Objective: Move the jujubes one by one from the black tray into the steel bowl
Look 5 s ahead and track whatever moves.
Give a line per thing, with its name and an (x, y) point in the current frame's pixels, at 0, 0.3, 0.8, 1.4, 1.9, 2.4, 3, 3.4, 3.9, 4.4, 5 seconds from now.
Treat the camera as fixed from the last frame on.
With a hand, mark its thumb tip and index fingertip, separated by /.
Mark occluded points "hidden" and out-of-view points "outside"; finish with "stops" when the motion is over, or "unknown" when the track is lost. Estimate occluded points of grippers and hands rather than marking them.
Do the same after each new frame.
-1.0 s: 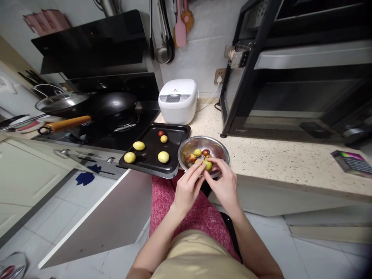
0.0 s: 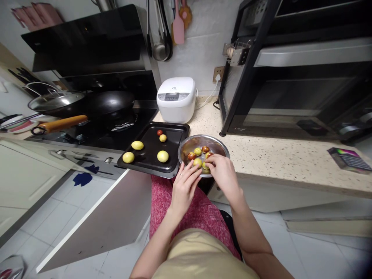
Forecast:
small red jujube: (159, 132) (159, 132) (158, 133) (157, 134) (192, 147) (198, 152) (206, 157) stops
small yellow jujube: (163, 138) (163, 138) (163, 138) (163, 138) (163, 138) (163, 138) (163, 138) (162, 138) (175, 139) (197, 156) (196, 157)
left hand: (198, 178)/(204, 170) (198, 179)/(205, 170) (156, 141)/(164, 134) (157, 136)/(161, 135) (191, 150)/(197, 147) (200, 157)/(207, 156) (187, 147)/(193, 143) (161, 142)/(167, 136) (178, 144)/(181, 137) (199, 160)/(205, 154) (200, 157)/(204, 151)
right hand: (208, 162)/(202, 165) (209, 164)/(204, 163) (213, 178)/(209, 171) stops

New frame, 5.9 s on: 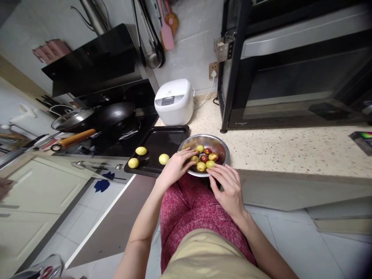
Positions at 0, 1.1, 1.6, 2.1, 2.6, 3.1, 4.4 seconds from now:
large pale yellow jujube: (164, 159) (164, 154) (200, 151) stops
large yellow jujube: (134, 163) (134, 163) (134, 163) (134, 163) (134, 163) (136, 161) (190, 178)
left hand: (196, 163)/(200, 154) (169, 158)/(166, 148) (205, 158)/(203, 146) (202, 156)/(201, 143) (171, 162)/(170, 151) (141, 164)/(140, 156) (196, 185)/(190, 170)
right hand: (212, 177)/(205, 171) (210, 177)/(205, 172) (210, 177)/(205, 171) (211, 177)/(205, 171) (211, 178)/(206, 172) (210, 177)/(206, 172) (198, 185)/(189, 174)

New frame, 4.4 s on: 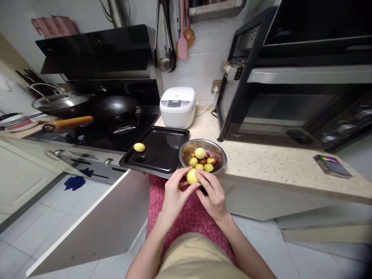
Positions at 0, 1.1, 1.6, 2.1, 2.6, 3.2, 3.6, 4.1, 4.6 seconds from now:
large yellow jujube: (193, 177) (210, 158) (211, 158) stops
large oval yellow jujube: (139, 146) (139, 146) (141, 147) (146, 143) (201, 159) (200, 159) (201, 158) (204, 158) (204, 159)
left hand: (199, 184)/(194, 170) (187, 177)/(189, 163) (140, 154)/(145, 145) (149, 147)/(150, 141) (204, 163)/(201, 154) (203, 163)/(200, 152) (203, 163)/(202, 151) (205, 164)/(206, 150) (202, 165)/(204, 151)
right hand: (199, 184)/(195, 173) (209, 162)/(211, 151) (209, 171)/(208, 163) (209, 174)/(204, 170) (210, 176)/(205, 172) (211, 176)/(206, 173) (210, 171)/(207, 161) (211, 168)/(211, 155) (212, 169)/(212, 156)

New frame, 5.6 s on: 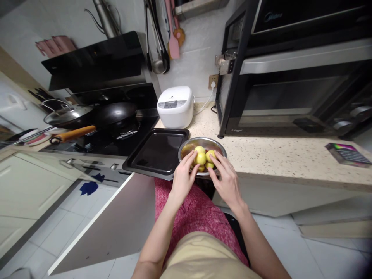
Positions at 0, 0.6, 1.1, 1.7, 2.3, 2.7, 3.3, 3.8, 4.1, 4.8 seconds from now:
steel bowl: (202, 156) (202, 156) (202, 156) (200, 156) (192, 142) (173, 141) (167, 140) (166, 138) (169, 137) (171, 136)
large yellow jujube: (211, 156) (212, 156) (212, 156) (213, 155) (206, 136) (182, 137) (168, 140) (167, 142) (168, 141) hidden
large oval yellow jujube: (201, 158) (200, 160) (200, 160) (201, 158) (195, 143) (175, 145) (166, 150) (162, 151) hidden hidden
green jujube: (209, 165) (209, 165) (209, 165) (210, 164) (205, 146) (182, 146) (172, 150) stops
medium yellow-green jujube: (200, 167) (200, 167) (200, 167) (199, 167) hidden hidden hidden hidden (163, 152) (167, 151)
left hand: (198, 165)/(199, 152) (181, 176)/(184, 167) (176, 180)/(180, 171) (194, 177)/(193, 160) (200, 152)/(194, 135) (184, 149)/(171, 131) (174, 152)/(160, 138) (171, 154)/(156, 141) stops
right hand: (210, 168)/(209, 154) (230, 170)/(228, 160) (229, 172)/(225, 163) (212, 162)/(211, 164) (207, 144)/(203, 144) (184, 137)/(183, 140) (173, 132)/(176, 136) (171, 128)/(176, 133) (172, 125)/(177, 129) (173, 122)/(178, 125)

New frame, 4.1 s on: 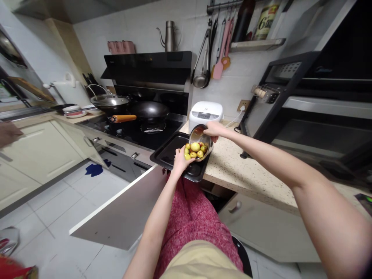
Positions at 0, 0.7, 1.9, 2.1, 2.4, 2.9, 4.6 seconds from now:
steel bowl: (201, 143) (203, 142) (239, 171) stops
green jujube: (200, 154) (202, 152) (200, 166) stops
medium yellow-green jujube: (193, 154) (198, 155) (197, 171) (197, 171) (197, 171) (194, 169) (208, 194)
left hand: (194, 160)/(186, 146) (195, 160)/(186, 144) (190, 164)/(181, 149) (189, 166)/(181, 152) (188, 169)/(184, 157) (193, 177)/(193, 161) unknown
right hand: (205, 133)/(207, 138) (206, 131)/(209, 134) (253, 177)/(255, 180) (251, 178)/(252, 181) (259, 170)/(262, 166) (194, 173)/(193, 171) (207, 193)/(202, 190)

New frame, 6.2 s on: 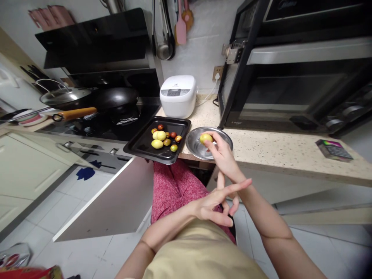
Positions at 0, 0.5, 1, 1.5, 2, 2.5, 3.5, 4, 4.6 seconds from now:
left hand: (243, 229)/(245, 184) (232, 202)/(237, 179) (219, 195)/(228, 183) (185, 161)/(190, 150) (164, 140)/(164, 130) (173, 139)/(172, 130) (202, 147)/(203, 143) (199, 147)/(202, 142) (161, 147)/(159, 141)
right hand: (204, 140)/(201, 138) (206, 141)/(204, 139) (208, 143)/(203, 142) (213, 142)/(206, 140) (235, 152)/(230, 146) (222, 169)/(227, 158) (219, 171)/(223, 158) (220, 170)/(224, 158) (235, 149)/(229, 143)

